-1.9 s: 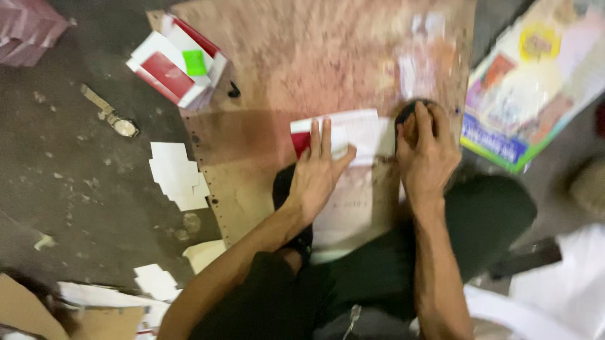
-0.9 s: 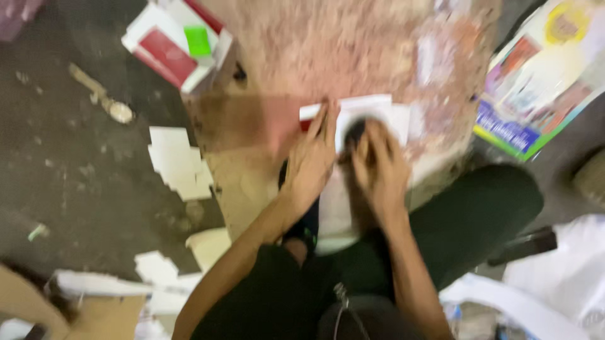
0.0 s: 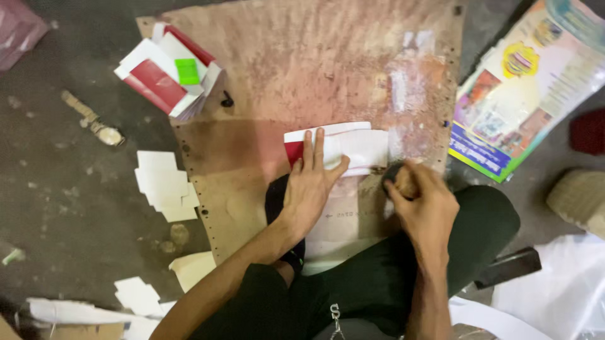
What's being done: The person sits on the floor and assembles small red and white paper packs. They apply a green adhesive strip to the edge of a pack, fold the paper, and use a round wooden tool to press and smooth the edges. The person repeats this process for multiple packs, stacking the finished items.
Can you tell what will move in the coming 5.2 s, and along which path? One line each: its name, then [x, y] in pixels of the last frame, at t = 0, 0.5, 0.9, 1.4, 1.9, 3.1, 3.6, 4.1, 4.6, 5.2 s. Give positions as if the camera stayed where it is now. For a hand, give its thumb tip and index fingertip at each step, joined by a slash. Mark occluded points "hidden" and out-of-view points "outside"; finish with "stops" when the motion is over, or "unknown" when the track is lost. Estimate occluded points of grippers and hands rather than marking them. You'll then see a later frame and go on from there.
round black pressing tool with wooden handle: [401, 179] [394, 149] [354, 132] [490, 120] [495, 116] stops
stack of red and white paper blanks: [337, 149] [337, 146] [349, 125] [351, 147] [348, 151] [357, 155] [366, 139] [367, 139] [370, 173] [310, 175]
left hand: [321, 168]/[347, 147] [322, 168]/[346, 145] [329, 173]/[325, 119] [327, 157]/[327, 140] [319, 158]/[325, 120] [294, 169]/[295, 139] [342, 134]/[352, 98] [344, 152]/[356, 116] [344, 172]/[357, 139] [311, 186]/[304, 176]
right hand: [387, 163]/[408, 145] [384, 140]/[415, 125] [343, 152]/[368, 134] [455, 147]/[488, 130] [380, 175]/[381, 140] [361, 177]/[381, 136] [372, 169]/[411, 146] [371, 199]/[382, 189] [378, 227]/[391, 213] [347, 194]/[350, 191]

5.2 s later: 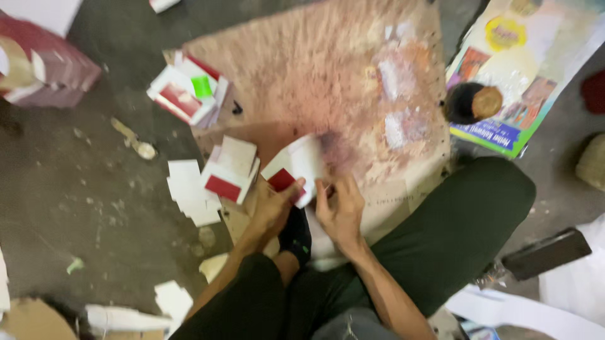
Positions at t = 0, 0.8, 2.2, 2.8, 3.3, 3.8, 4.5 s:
stack of red and white paper blanks: [295, 171] [296, 154] [269, 142] [288, 145] [282, 145] [289, 141] [285, 137]
left hand: [295, 179]/[291, 173] [277, 178]/[277, 151] [252, 165]/[245, 139] [269, 154]/[267, 138] [278, 163]/[276, 153] [273, 160]/[272, 150] [276, 189]/[272, 168]
right hand: [326, 182]/[329, 179] [362, 192]/[347, 199] [312, 194]/[327, 173] [321, 169]/[323, 159] [316, 169]/[318, 164] [320, 166]/[317, 156] [310, 170]/[310, 160]

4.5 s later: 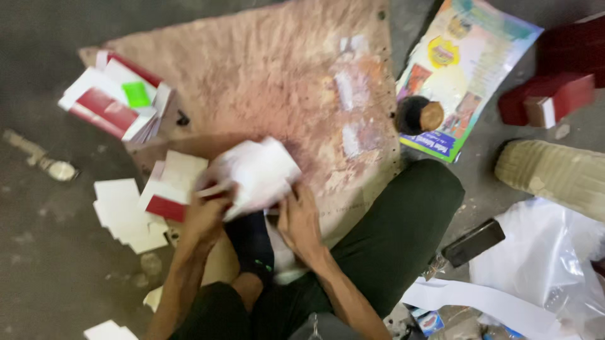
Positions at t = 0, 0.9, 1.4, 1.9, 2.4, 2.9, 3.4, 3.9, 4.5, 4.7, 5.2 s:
stack of red and white paper blanks: [251, 177] [265, 204] [246, 212] [231, 198] [255, 201] [251, 206] [251, 203] [253, 199] [266, 220] [260, 218] [260, 214]
left hand: [245, 232]/[239, 209] [247, 228]/[244, 207] [220, 228]/[225, 197] [230, 217]/[227, 195] [241, 216]/[235, 200] [243, 229]/[242, 214] [256, 230]/[253, 216] [252, 230]/[245, 215] [255, 215]/[242, 198] [250, 213]/[241, 200] [249, 209]/[241, 194]
right hand: [284, 211]/[283, 201] [288, 212]/[284, 207] [278, 222]/[282, 209] [283, 223]/[284, 211] [284, 224]/[287, 211] [286, 229]/[286, 220] [292, 237]/[290, 230] [292, 233]/[288, 223] [286, 215]/[282, 211] [285, 218]/[285, 205] [285, 211]/[279, 193]

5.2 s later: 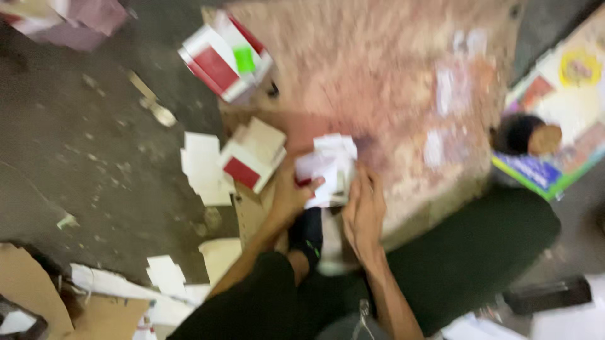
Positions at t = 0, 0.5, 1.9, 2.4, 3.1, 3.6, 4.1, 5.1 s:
stack of red and white paper blanks: [322, 177] [323, 175] [319, 152] [321, 158] [302, 161] [313, 165] [320, 171] [324, 174]
left hand: [313, 168]/[308, 152] [306, 165]/[303, 148] [312, 165]/[294, 142] [315, 165]/[299, 150] [296, 156]/[287, 159] [295, 163]/[284, 155] [314, 171]/[292, 166] [311, 163]/[300, 155]
right hand: [352, 179]/[350, 160] [348, 177]/[349, 161] [341, 177]/[341, 165] [344, 182]/[346, 169] [329, 210]/[346, 184] [366, 191]/[373, 179] [342, 195]/[340, 185] [346, 180]/[345, 169]

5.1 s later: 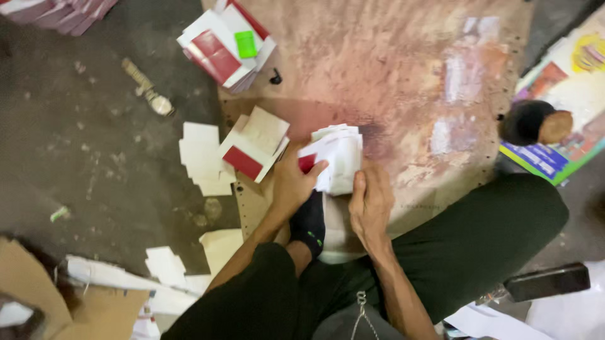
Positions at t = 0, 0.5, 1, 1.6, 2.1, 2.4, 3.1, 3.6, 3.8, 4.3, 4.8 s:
stack of red and white paper blanks: [330, 162] [329, 161] [296, 124] [331, 154] [327, 161] [327, 158] [315, 153] [307, 151] [316, 156] [308, 128] hidden
pile of folded red and white paper packs: [338, 131] [338, 131] [338, 131] [338, 131] [338, 131] [338, 131] [338, 131] [338, 131] [338, 131] [338, 131] [333, 158]
left hand: [317, 151]/[306, 142] [318, 151]/[302, 133] [303, 137]/[300, 135] [309, 147]/[299, 139] [317, 147]/[304, 137] [317, 153]/[306, 149] [304, 147]/[299, 133] [295, 143]/[293, 138] [315, 152]/[308, 146] [320, 143]/[314, 137] [338, 158]/[339, 136]
right hand: [353, 169]/[352, 157] [352, 169]/[351, 152] [338, 173]/[355, 155] [353, 167]/[355, 150] [351, 165]/[348, 161] [346, 171]/[346, 159] [322, 180]/[344, 161] [329, 174]/[347, 158] [352, 163]/[349, 156] [343, 171]/[350, 156] [354, 165]/[352, 143]

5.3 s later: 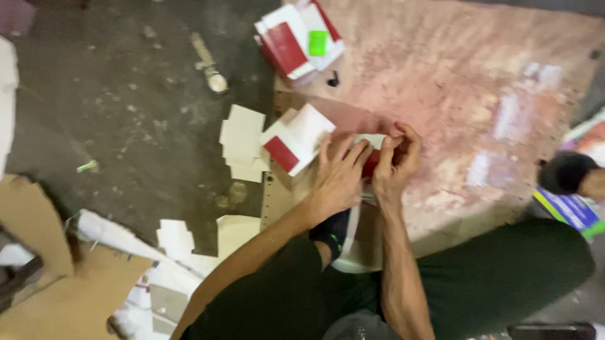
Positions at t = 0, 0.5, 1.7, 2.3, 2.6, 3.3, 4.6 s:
stack of red and white paper blanks: [297, 139] [296, 135] [332, 148] [378, 165] [379, 158] [373, 158] [308, 134]
pile of folded red and white paper packs: [372, 159] [394, 154] stops
left hand: [352, 178]/[358, 144] [300, 155]/[294, 144] [334, 157]/[331, 148] [344, 171]/[348, 157] [348, 179]/[352, 164] [342, 166]/[342, 168] [292, 142]/[285, 124]
right hand: [385, 132]/[395, 119] [318, 145]/[338, 129] [361, 162]/[368, 151] [386, 168]/[397, 162] [364, 171]/[378, 158] [392, 180]/[388, 172] [375, 183]/[390, 168]

